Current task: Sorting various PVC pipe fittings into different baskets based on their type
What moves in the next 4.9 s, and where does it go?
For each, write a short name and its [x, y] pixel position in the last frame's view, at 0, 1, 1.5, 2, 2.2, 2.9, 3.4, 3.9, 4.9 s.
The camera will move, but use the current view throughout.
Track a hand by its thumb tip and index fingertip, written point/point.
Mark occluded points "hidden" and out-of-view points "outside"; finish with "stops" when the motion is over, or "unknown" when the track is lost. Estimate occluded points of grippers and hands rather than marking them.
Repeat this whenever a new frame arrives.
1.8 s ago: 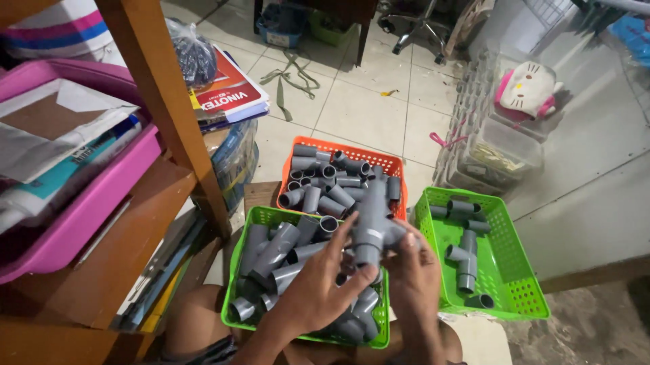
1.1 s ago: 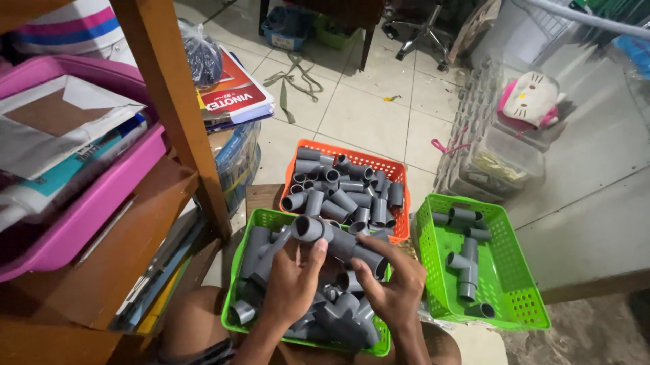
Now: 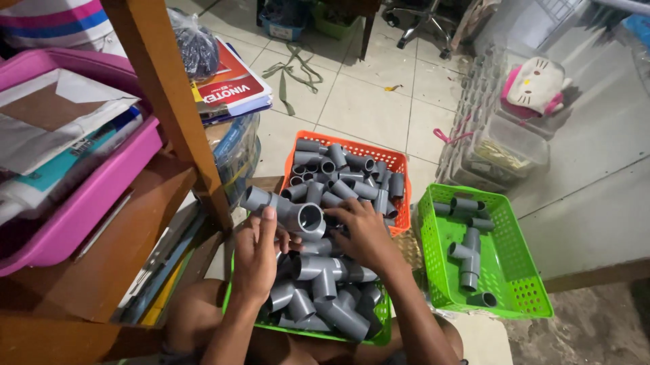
gray PVC tee with inserted coupling: [289, 213] [284, 212] [278, 214] [295, 219] [322, 252] [274, 246] [260, 274] [273, 258] [273, 258]
gray PVC tee fitting: [469, 257] [469, 257] [469, 257] [469, 257] [469, 257] [469, 257] [469, 257] [466, 251] [466, 231]
short gray PVC coupling: [472, 235] [472, 235] [472, 235] [472, 235] [472, 235] [472, 235] [472, 235] [469, 232] [446, 205]
left hand: [269, 210]/[279, 241] [266, 213]/[280, 247] [256, 217]/[273, 238] [271, 219]/[279, 237] [314, 228]/[311, 252] [271, 235]/[275, 230] [255, 229]/[254, 204] [229, 232]/[226, 211] [253, 245]/[245, 216]
right hand: [334, 234]/[325, 212] [337, 240]/[335, 219] [351, 247]/[358, 239] [382, 196]/[397, 173] [350, 218]/[341, 185] [393, 194]/[400, 176] [478, 251]/[501, 238] [456, 264]/[478, 251] [473, 239]/[448, 246]

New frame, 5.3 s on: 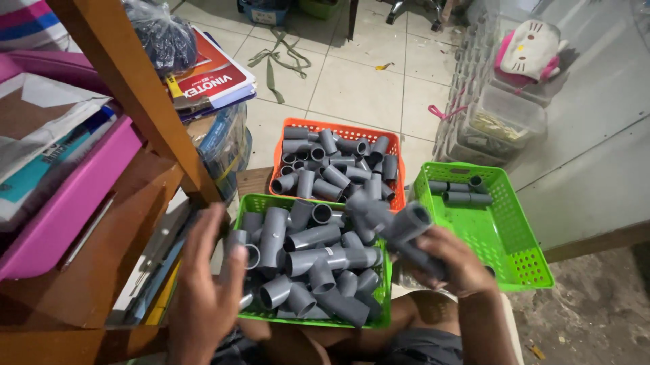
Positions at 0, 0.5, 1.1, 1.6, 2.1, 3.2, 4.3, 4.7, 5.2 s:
gray PVC tee fitting: [404, 233] [330, 255] [329, 257] [398, 241] [387, 237] [369, 240] stops
short gray PVC coupling: [363, 206] [274, 264] [278, 262] [302, 207] hidden hidden hidden hidden hidden
small dark gray PVC coupling: [481, 274] [481, 274] [481, 274] [481, 274] [481, 274] [474, 255] hidden hidden hidden
left hand: [238, 249]/[220, 205] [314, 274]/[303, 249] [296, 254]/[299, 252] [286, 184]/[297, 196] [301, 198]/[299, 168] [276, 239]/[282, 224] [266, 242]/[259, 224] stops
right hand: [423, 247]/[405, 240] [358, 249]/[355, 256] [338, 277]/[341, 237] [411, 258]/[407, 244] [397, 258]/[400, 237] [463, 273]/[468, 263] [445, 209]/[468, 182] [447, 206]/[463, 183] [440, 209]/[457, 184]

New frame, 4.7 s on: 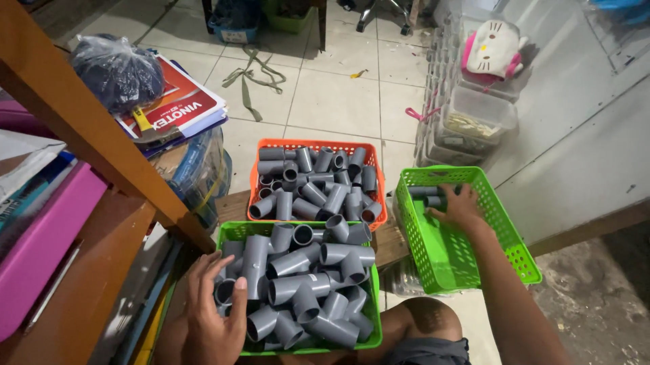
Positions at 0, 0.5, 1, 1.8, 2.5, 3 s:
small dark gray PVC coupling: hidden hidden hidden hidden [449, 245] [340, 326]
gray PVC socket fitting: [436, 202] [432, 199] [432, 207] [427, 214] [434, 215] [316, 280]
left hand: [239, 279]/[230, 259] [239, 279]/[233, 261] [240, 278]/[235, 261] [242, 280]/[236, 262] [242, 291]/[244, 263] [323, 282]/[331, 256]
right hand: [427, 211]/[440, 186] [420, 214]/[435, 188] [429, 215]/[436, 196] [427, 225]/[429, 208] [444, 220]/[433, 202] [327, 282]/[318, 272]

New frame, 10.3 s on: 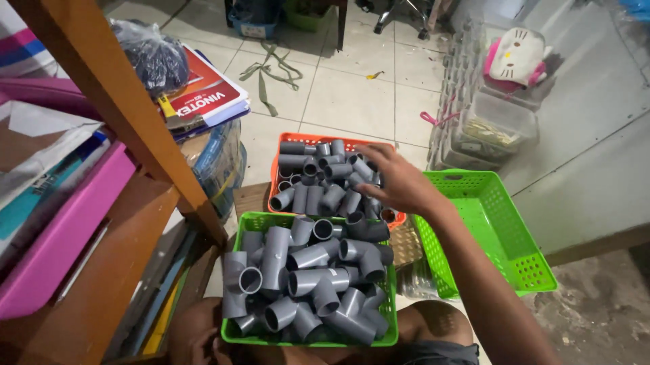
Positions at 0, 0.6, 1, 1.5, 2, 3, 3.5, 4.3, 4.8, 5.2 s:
gray PVC tee fitting: [366, 254] [366, 254] [365, 258] [308, 208] [329, 177] [284, 184] [308, 191] [319, 191] [312, 192] [318, 191]
left hand: [214, 338]/[215, 330] [227, 297]/[222, 272] [218, 293]/[214, 271] [315, 219]/[312, 195] [335, 188]/[322, 168] [285, 181]/[278, 171] [309, 198]/[304, 180] [324, 194]/[323, 180] [320, 194]/[321, 181] [325, 196]/[326, 184]
right hand: [357, 190]/[354, 146] [355, 280]/[365, 243] [372, 272]/[371, 246] [355, 210]/[340, 193] [329, 199]/[336, 186] [361, 172]/[360, 175] [369, 171]/[362, 170] [369, 173]/[370, 170] [359, 174]/[352, 151] [348, 178]/[337, 157]

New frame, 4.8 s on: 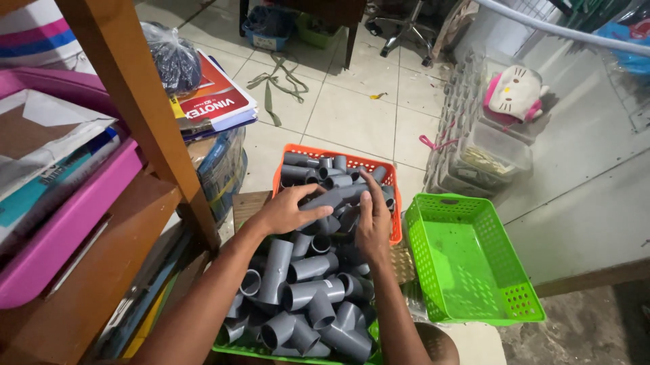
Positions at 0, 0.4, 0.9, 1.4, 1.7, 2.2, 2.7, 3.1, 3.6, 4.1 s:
gray PVC tee fitting: [320, 206] [326, 206] [321, 185] [334, 174] [332, 175] [330, 179] [324, 179] [321, 179] [328, 184] [337, 186]
gray PVC straight coupling: hidden hidden hidden [341, 207] [344, 208] [371, 185] [355, 191] [351, 191] [352, 193] [356, 170]
left hand: [329, 209]/[329, 196] [333, 211]/[334, 199] [320, 185]/[323, 172] [338, 169]/[338, 140] [341, 160]/[329, 144] [339, 169]/[325, 152] [336, 170]/[318, 149] [332, 168]/[313, 145] [338, 169]/[323, 146] [329, 162]/[313, 155]
right hand: [368, 193]/[363, 170] [358, 195]/[348, 174] [373, 192]/[372, 171] [342, 210]/[349, 203] [345, 214]/[350, 202] [383, 189]/[384, 182] [361, 193]/[364, 176] [357, 196]/[359, 175] [351, 198]/[364, 167] [335, 212]/[365, 170]

